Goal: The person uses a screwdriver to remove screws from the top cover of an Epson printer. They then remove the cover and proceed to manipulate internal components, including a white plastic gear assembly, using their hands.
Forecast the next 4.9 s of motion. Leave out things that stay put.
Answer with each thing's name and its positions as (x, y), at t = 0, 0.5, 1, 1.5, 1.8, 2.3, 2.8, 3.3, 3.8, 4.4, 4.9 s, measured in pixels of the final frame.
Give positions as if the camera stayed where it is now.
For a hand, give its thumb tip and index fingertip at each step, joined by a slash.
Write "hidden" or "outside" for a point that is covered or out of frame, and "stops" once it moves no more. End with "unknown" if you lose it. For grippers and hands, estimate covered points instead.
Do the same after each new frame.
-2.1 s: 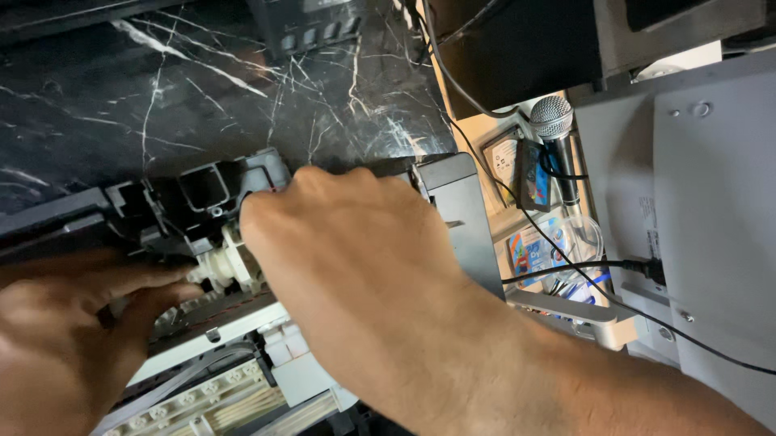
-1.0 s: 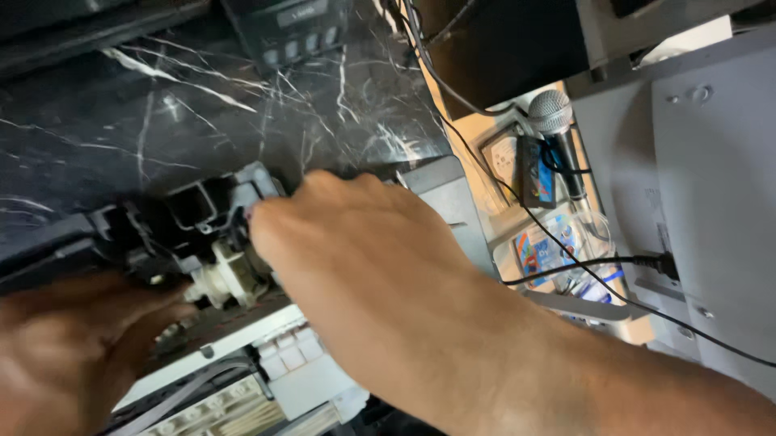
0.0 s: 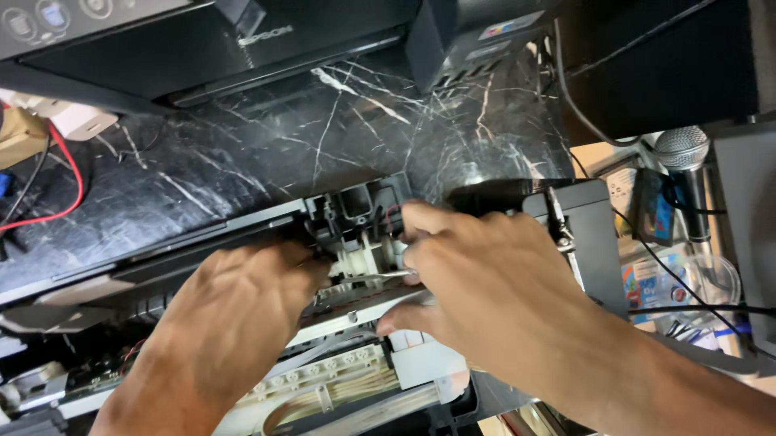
thin metal pry tool: (394, 275) (374, 270) (371, 270) (371, 267) (371, 267) (583, 234) hidden hidden hidden hidden hidden
white plastic gear assembly: (358, 262) (345, 265) (342, 266) (343, 264) (345, 263) (357, 262) stops
left hand: (290, 304)/(317, 288) (267, 301)/(315, 282) (246, 306)/(308, 289) (264, 304)/(304, 282) (284, 298)/(307, 297) (281, 294)/(309, 270) (309, 288)/(315, 269) (307, 283)/(314, 270) (315, 283)/(317, 268) (307, 282)/(309, 276) (307, 281)/(309, 273)
right hand: (378, 331)/(441, 289) (372, 339)/(439, 290) (374, 340)/(433, 291) (374, 336)/(438, 290) (376, 337)/(428, 283) (435, 252)/(443, 275) (459, 273)/(408, 273) (423, 237)/(422, 259) (362, 247)/(380, 287) (421, 244)/(412, 257) (418, 241)/(409, 246)

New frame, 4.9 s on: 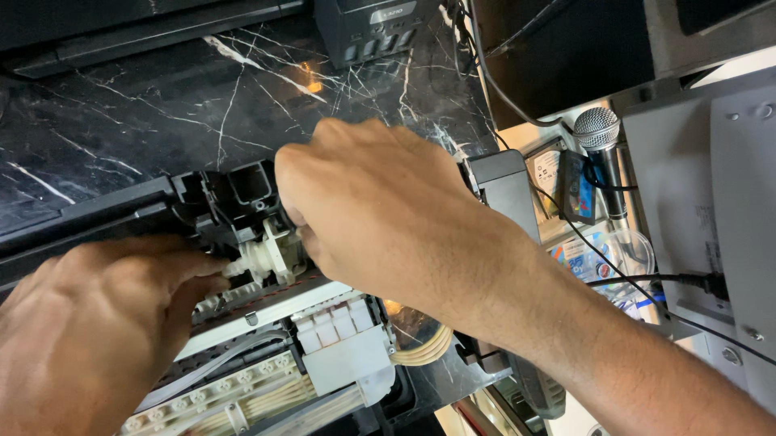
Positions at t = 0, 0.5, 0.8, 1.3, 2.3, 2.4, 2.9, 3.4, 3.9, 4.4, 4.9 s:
thin metal pry tool: hidden hidden hidden hidden (451, 208) (455, 215) (457, 232) (454, 243) (466, 246) (322, 210) (189, 134)
white plastic gear assembly: (267, 256) (262, 258) (260, 260) (256, 264) (249, 263) (251, 260) (255, 260) (254, 258) (268, 253) (271, 253) (260, 258)
left hand: (216, 280)/(221, 272) (219, 282)/(220, 272) (220, 284)/(223, 264) (238, 283)/(237, 286) (233, 281)/(224, 269) (234, 280)/(223, 266) (237, 276)/(231, 263) (239, 275)/(235, 274) (242, 275)/(236, 279) (237, 278)/(229, 263) (219, 281)/(210, 246)
right hand: (335, 222)/(324, 227) (336, 197)/(312, 222) (275, 222)/(277, 256) (310, 195)/(280, 226) (335, 244)/(316, 270) (336, 250)/(323, 273) (319, 257)/(313, 277) (328, 258)/(312, 279) (353, 254)/(345, 284) (342, 232)/(369, 265) (180, 229)/(218, 123)

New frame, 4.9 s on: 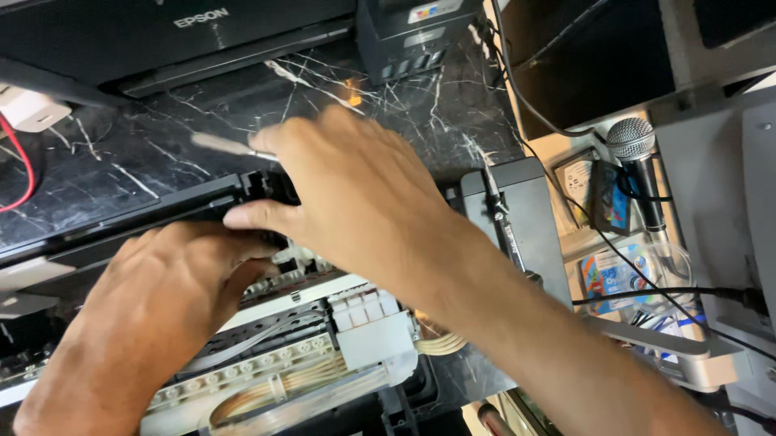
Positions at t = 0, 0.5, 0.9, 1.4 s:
thin metal pry tool: (242, 149) (261, 170) (257, 179) (248, 189)
left hand: (260, 275)/(254, 244) (265, 270)/(258, 264) (246, 277)/(252, 275) (252, 287)/(251, 267)
right hand: (233, 226)/(266, 140) (248, 241)/(264, 164) stops

